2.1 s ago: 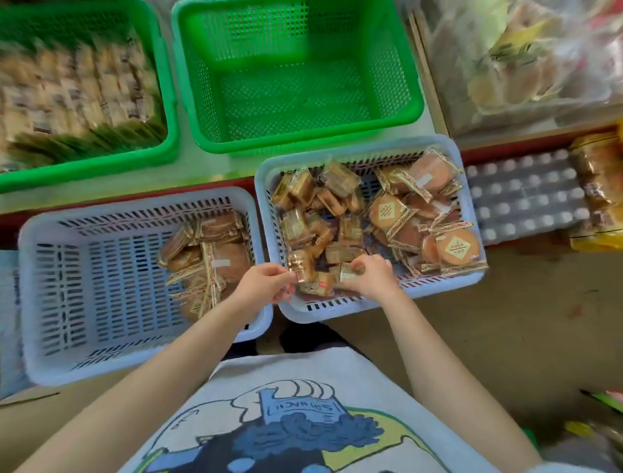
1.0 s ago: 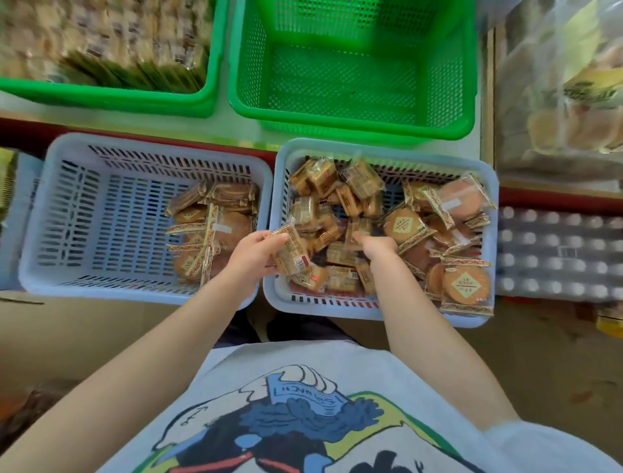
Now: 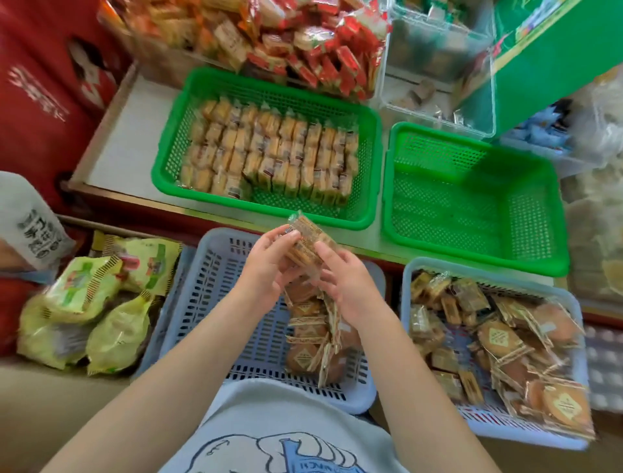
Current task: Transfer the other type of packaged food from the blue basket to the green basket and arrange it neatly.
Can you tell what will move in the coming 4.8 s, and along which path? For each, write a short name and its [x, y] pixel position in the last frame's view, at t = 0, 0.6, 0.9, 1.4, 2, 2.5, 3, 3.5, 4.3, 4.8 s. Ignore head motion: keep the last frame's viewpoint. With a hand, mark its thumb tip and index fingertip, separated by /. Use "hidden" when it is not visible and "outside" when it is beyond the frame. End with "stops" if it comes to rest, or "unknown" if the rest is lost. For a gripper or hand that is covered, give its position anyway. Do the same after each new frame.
small wrapped square cake: [304, 249] [257, 189] [247, 188] stops
small wrapped square cake: [312, 235] [269, 184] [260, 186] [264, 191] stops
small wrapped square cake: [420, 321] [420, 321] [420, 321] [420, 321] [420, 321] [423, 324] [420, 339] [408, 335] [344, 241] [296, 190]
small wrapped square cake: hidden hidden hidden hidden hidden hidden [432, 325] [442, 323] [359, 228] [308, 188]
left hand: [297, 235]/[295, 232] [220, 213]/[203, 186] [223, 217]/[206, 188] [222, 210]/[214, 193] [407, 324]/[403, 319] [421, 336]/[417, 320] [424, 335]/[420, 333] [415, 330]/[409, 325] [356, 234]/[334, 223] [257, 233]/[247, 197]
right hand: [315, 246]/[318, 246] [244, 177]/[281, 184] [234, 175]/[277, 184] [269, 184]/[275, 194] [450, 333]/[449, 343] [431, 327]/[435, 330] [455, 325]/[453, 322] [442, 332]/[451, 326] [368, 237]/[377, 235] [297, 178]/[327, 171]

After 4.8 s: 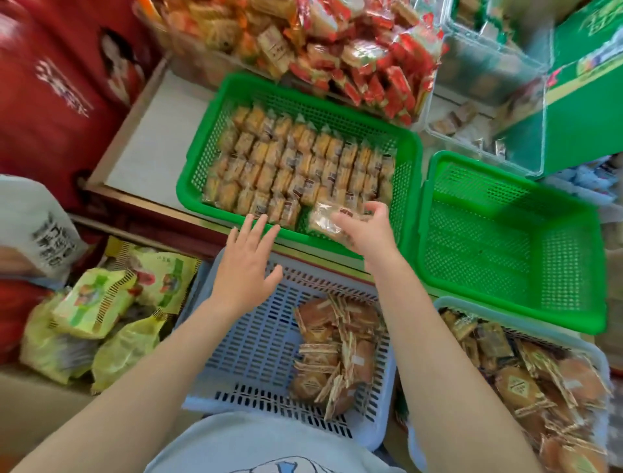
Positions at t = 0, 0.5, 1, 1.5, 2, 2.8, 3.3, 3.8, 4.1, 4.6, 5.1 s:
small wrapped square cake: [328, 220] [308, 219] stops
small wrapped square cake: [342, 218] [322, 220] [318, 221] [330, 225] [318, 220] stops
small wrapped square cake: [427, 423] [427, 423] [427, 423] [427, 423] [427, 423] [438, 424] [451, 413] [398, 404] [394, 386] [369, 319] [331, 259]
small wrapped square cake: [424, 404] [424, 404] [424, 404] [424, 404] [424, 404] [424, 404] [424, 404] [419, 400] [448, 393] [403, 325] [339, 271]
left hand: [282, 262]/[274, 222] [279, 269]/[273, 225] [274, 270]/[272, 226] [279, 265]/[272, 222] [422, 369]/[419, 365] [418, 411]/[412, 415] [475, 421]/[462, 409] [415, 405]/[406, 395] [412, 387]/[403, 375] [383, 307]/[378, 299] [334, 249]/[331, 253]
right hand: [333, 210]/[363, 202] [298, 204]/[351, 205] [304, 209]/[342, 203] [312, 215]/[323, 216] [466, 371]/[472, 375] [454, 443]/[457, 428] [488, 403]/[473, 398] [425, 403]/[421, 398] [458, 396]/[442, 392] [415, 326]/[402, 315] [341, 278]/[335, 270]

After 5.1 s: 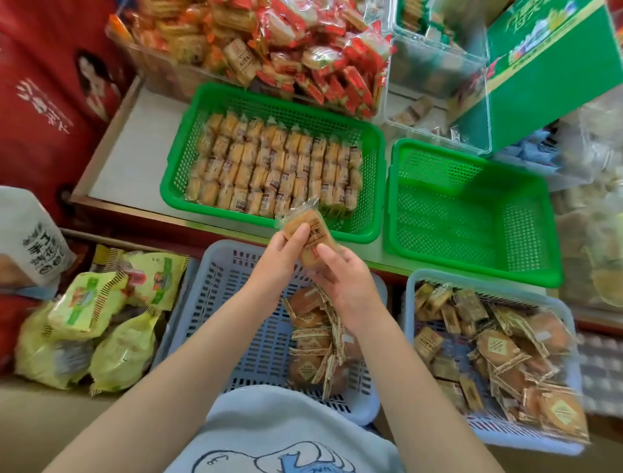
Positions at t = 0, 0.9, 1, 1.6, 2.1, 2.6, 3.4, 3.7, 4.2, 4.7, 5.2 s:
small wrapped square cake: [309, 235] [310, 216] [310, 217] [317, 215] stops
small wrapped square cake: [317, 245] [324, 219] [323, 220] [325, 215] stops
small wrapped square cake: [471, 393] hidden hidden hidden [460, 380] [469, 375] [423, 367] [423, 361] [428, 317] [360, 248] [329, 263]
small wrapped square cake: [445, 369] [445, 369] [445, 369] [445, 369] [445, 369] [445, 369] [440, 367] [464, 361] [460, 308] [376, 240] [341, 211]
left hand: [309, 222]/[309, 231] [282, 252]/[271, 213] [280, 253]/[271, 213] [307, 243]/[305, 238] [416, 367]/[399, 358] [414, 360]/[397, 346] [437, 366]/[429, 364] [438, 361]/[428, 353] [455, 302]/[439, 292] [364, 244]/[368, 246] [327, 245]/[316, 221]
right hand: [319, 248]/[313, 245] [305, 203]/[336, 209] [301, 206]/[332, 215] [380, 239]/[382, 261] [458, 379]/[466, 371] [473, 375]/[477, 370] [440, 371]/[446, 352] [464, 358]/[466, 355] [465, 316]/[472, 311] [377, 263]/[369, 258] [343, 212]/[347, 213]

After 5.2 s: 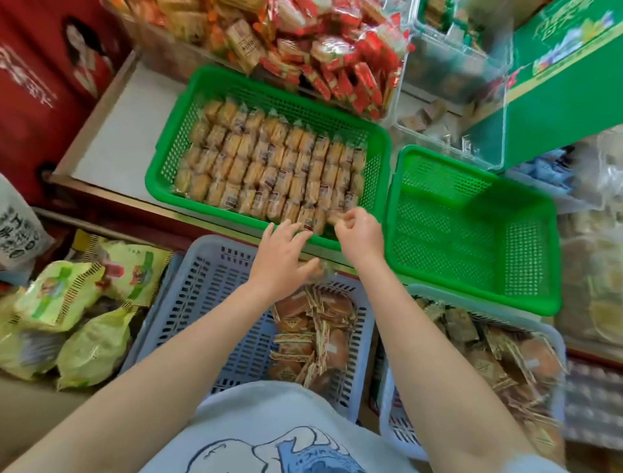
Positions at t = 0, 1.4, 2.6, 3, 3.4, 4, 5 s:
small wrapped square cake: [319, 272] [288, 297] [332, 226] [338, 223] [338, 223] [340, 226] [350, 231]
left hand: [318, 254]/[310, 227] [266, 292]/[270, 300] [305, 243]/[307, 225] [305, 244]/[307, 227] [305, 245]/[307, 225] [304, 249]/[308, 224] [399, 379]/[385, 386]
right hand: [340, 221]/[344, 221] [290, 289]/[306, 290] [320, 227]/[354, 195] [337, 204]/[359, 202] [329, 218]/[359, 207] [333, 225]/[332, 221] [412, 404]/[438, 387]

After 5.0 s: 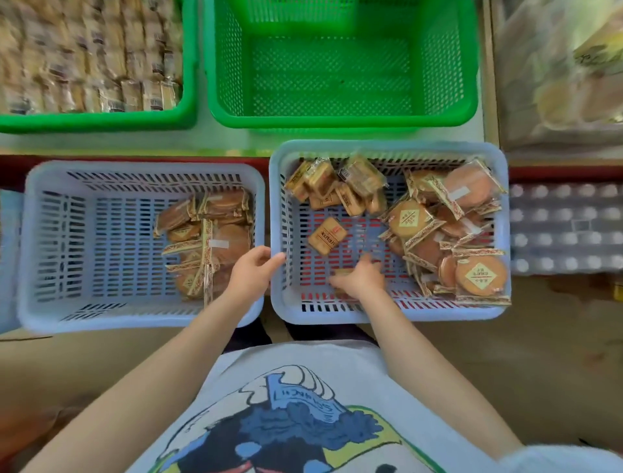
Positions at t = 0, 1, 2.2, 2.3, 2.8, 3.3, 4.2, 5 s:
small wrapped square cake: [344, 280] [270, 250] [95, 49] [95, 26] outside stops
small wrapped square cake: [327, 236] [322, 241] [137, 43] [135, 17] outside stops
small wrapped square cake: [362, 177] [362, 177] [362, 177] [362, 177] [362, 177] [362, 177] [359, 186] [115, 71]
small wrapped square cake: [376, 202] [376, 202] hidden hidden hidden hidden [366, 213] [216, 71]
left hand: [283, 252]/[275, 264] [264, 249]/[261, 248] [63, 48]/[65, 50] [69, 29]/[64, 25] [94, 47]/[111, 43] [281, 198]/[269, 188] [279, 199]/[264, 191] [116, 78]/[111, 84]
right hand: [327, 277]/[367, 256] [318, 245]/[341, 232] [117, 37]/[150, 50] [115, 16]/[147, 25] [174, 62]/[162, 58] [351, 177]/[378, 163] [341, 195]/[363, 184] [187, 55]/[195, 78]

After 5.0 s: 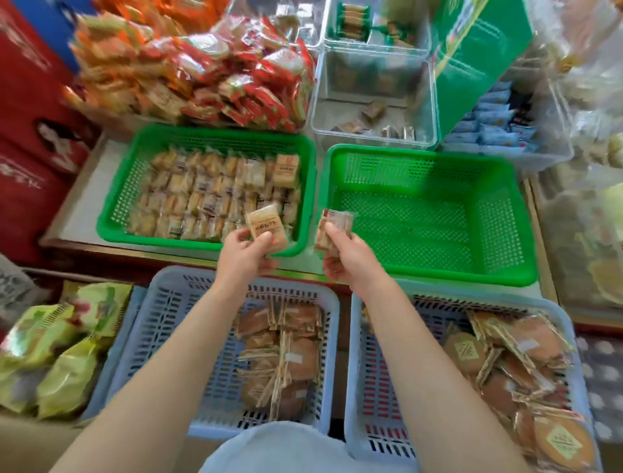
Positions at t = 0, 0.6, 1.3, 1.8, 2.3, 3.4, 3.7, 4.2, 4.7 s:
small wrapped square cake: [267, 227] [255, 194] stops
small wrapped square cake: [333, 231] [285, 202] stops
small wrapped square cake: hidden hidden [384, 305] [389, 311] [352, 292] [244, 219] stops
small wrapped square cake: hidden hidden [373, 316] [378, 323] [377, 295] [274, 230] stops
small wrapped square cake: hidden hidden hidden hidden [404, 352] [404, 352] [404, 352] [399, 352] [401, 333]
left hand: [269, 235]/[259, 234] [255, 236]/[262, 232] [353, 329]/[346, 321] [353, 328]/[345, 319] [347, 295]/[343, 289] [237, 221]/[229, 220] [241, 220]/[240, 227] [353, 333]/[345, 333] [361, 343]/[354, 345]
right hand: [323, 227]/[324, 239] [325, 240]/[317, 239] [372, 288]/[407, 300] [376, 299]/[405, 302] [369, 280]/[366, 280] [283, 218]/[297, 221] [299, 234]/[303, 247] [408, 327]/[402, 345] [395, 348]/[409, 344]

